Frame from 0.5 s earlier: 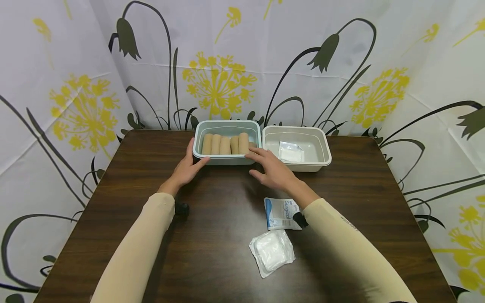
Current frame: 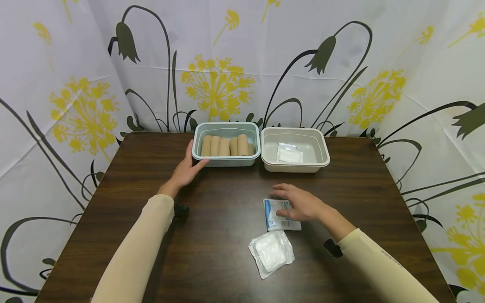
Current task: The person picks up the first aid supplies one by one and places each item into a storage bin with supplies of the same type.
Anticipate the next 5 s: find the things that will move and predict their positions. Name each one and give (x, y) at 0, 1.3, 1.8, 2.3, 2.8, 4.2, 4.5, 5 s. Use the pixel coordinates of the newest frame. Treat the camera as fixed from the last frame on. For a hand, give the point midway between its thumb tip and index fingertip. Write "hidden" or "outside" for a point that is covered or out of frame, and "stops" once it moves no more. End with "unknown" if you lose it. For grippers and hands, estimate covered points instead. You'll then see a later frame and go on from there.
blue and white gauze packet: (282, 215) (281, 216) (278, 212) (289, 173) (295, 151) (296, 153) (299, 154) (302, 155)
right hand: (263, 202) (269, 219) (267, 216) (278, 179) (284, 155) (289, 151) (291, 151) (291, 158)

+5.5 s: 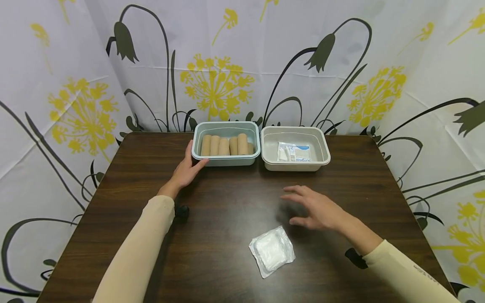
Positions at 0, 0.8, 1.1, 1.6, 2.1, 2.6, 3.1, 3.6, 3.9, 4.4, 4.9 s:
white square gauze pad packet: (271, 251) (271, 251) (272, 253) (269, 253) (268, 244) (277, 205) (282, 163) (287, 150) (288, 148) (290, 151) (291, 152)
right hand: (275, 208) (265, 253) (265, 252) (262, 251) (261, 241) (269, 205) (274, 166) (279, 152) (281, 149) (284, 152) (290, 147)

